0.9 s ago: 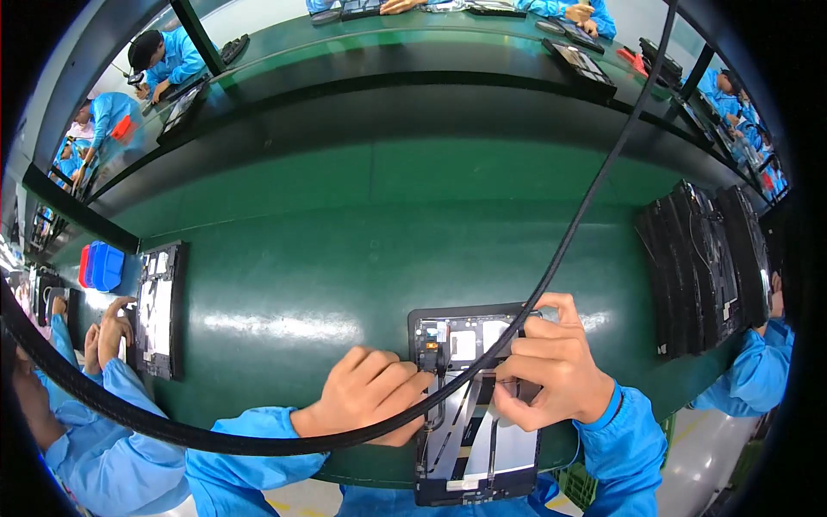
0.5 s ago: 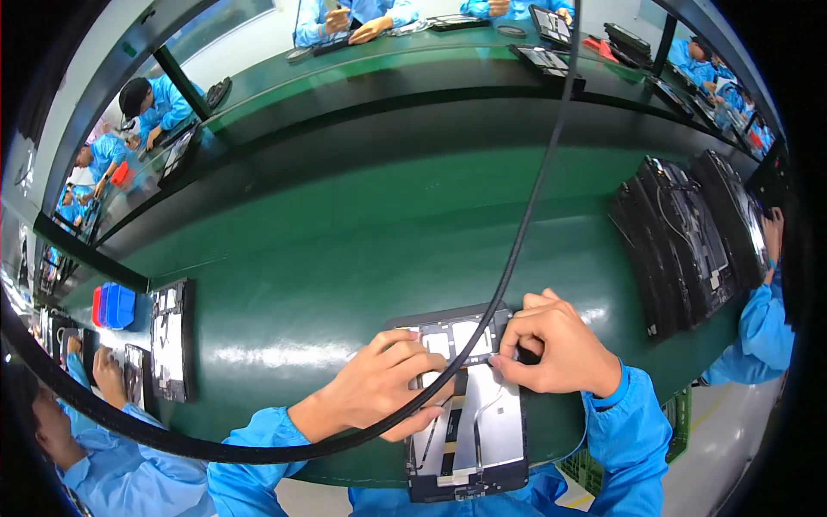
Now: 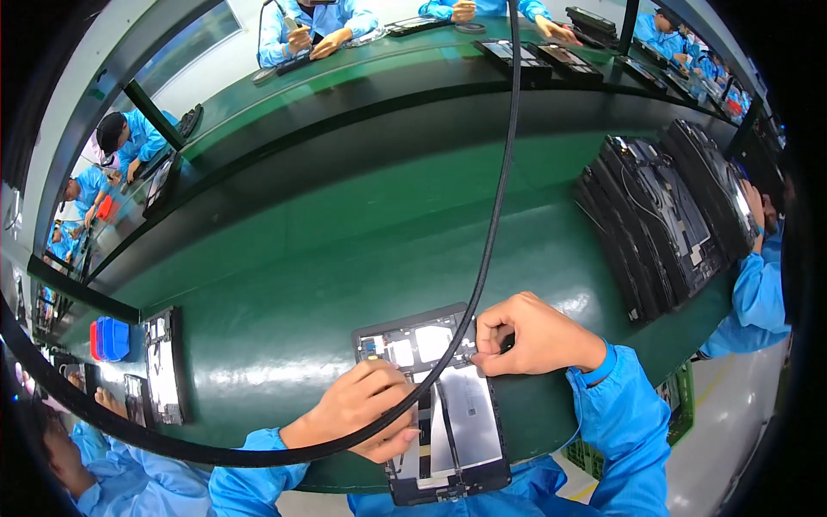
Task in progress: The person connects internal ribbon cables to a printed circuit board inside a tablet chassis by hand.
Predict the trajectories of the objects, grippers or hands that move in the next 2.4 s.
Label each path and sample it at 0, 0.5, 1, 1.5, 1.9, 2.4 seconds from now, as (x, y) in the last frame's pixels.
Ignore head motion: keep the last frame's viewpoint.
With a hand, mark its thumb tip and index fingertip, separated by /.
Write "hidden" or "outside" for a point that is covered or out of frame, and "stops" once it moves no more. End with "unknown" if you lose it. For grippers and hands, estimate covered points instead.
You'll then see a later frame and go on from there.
wide black ribbon cable with gold bands: (424, 430) (427, 464) stops
narrow black ribbon cable: (448, 429) (451, 433) (453, 445) stops
left hand: (412, 433)/(405, 414) (440, 423)/(431, 410) (447, 424)/(443, 406) (457, 424)/(441, 411) (448, 411)/(442, 404) (447, 412)/(439, 404)
right hand: (480, 364)/(488, 358) (482, 367)/(490, 361) (482, 368)/(492, 363) (461, 355)/(472, 349) (453, 354)/(450, 343) (444, 355)/(440, 346)

